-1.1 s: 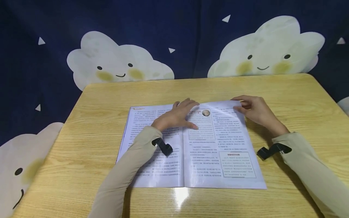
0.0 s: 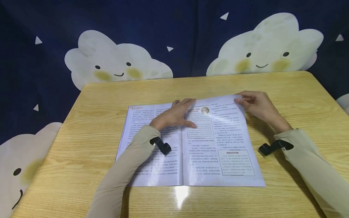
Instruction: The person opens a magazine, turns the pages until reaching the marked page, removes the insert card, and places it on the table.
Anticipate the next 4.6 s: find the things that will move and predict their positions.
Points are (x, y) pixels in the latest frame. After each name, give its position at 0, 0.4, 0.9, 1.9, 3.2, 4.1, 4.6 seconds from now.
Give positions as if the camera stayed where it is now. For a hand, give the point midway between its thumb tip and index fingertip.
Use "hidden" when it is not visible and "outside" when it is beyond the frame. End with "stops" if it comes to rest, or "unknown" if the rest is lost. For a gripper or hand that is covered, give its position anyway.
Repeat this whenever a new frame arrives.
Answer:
left hand: (198, 112) (198, 113) (197, 109) (200, 113) (206, 124) (195, 127) (189, 125)
right hand: (236, 98) (240, 93) (238, 103) (235, 106) stops

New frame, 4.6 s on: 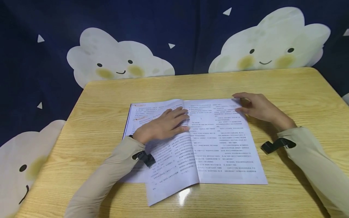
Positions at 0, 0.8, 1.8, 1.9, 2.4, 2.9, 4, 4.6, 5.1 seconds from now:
right hand: (236, 103) (235, 103) (233, 102) (233, 102) (234, 101) (233, 101) (230, 98) (232, 91) (235, 96)

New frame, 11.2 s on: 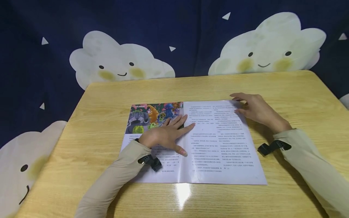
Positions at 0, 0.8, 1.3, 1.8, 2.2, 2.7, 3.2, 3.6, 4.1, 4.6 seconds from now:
left hand: (192, 137) (198, 107) (200, 107) (201, 113) (201, 124) (197, 127) (193, 128) (189, 129) (186, 133) unknown

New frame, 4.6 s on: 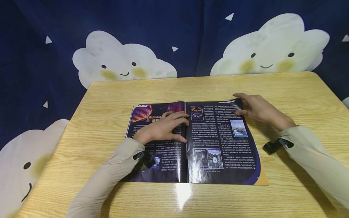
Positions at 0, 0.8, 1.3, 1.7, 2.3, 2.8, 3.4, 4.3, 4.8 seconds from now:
right hand: (236, 104) (237, 103) (239, 102) (237, 105) (235, 119) (234, 122) (231, 124) (235, 106) (233, 107)

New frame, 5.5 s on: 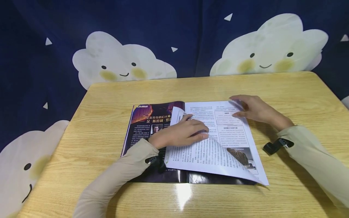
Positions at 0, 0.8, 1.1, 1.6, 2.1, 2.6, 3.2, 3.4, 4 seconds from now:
left hand: (209, 134) (198, 136) (195, 136) (190, 138) (190, 138) (191, 137) (192, 133) stops

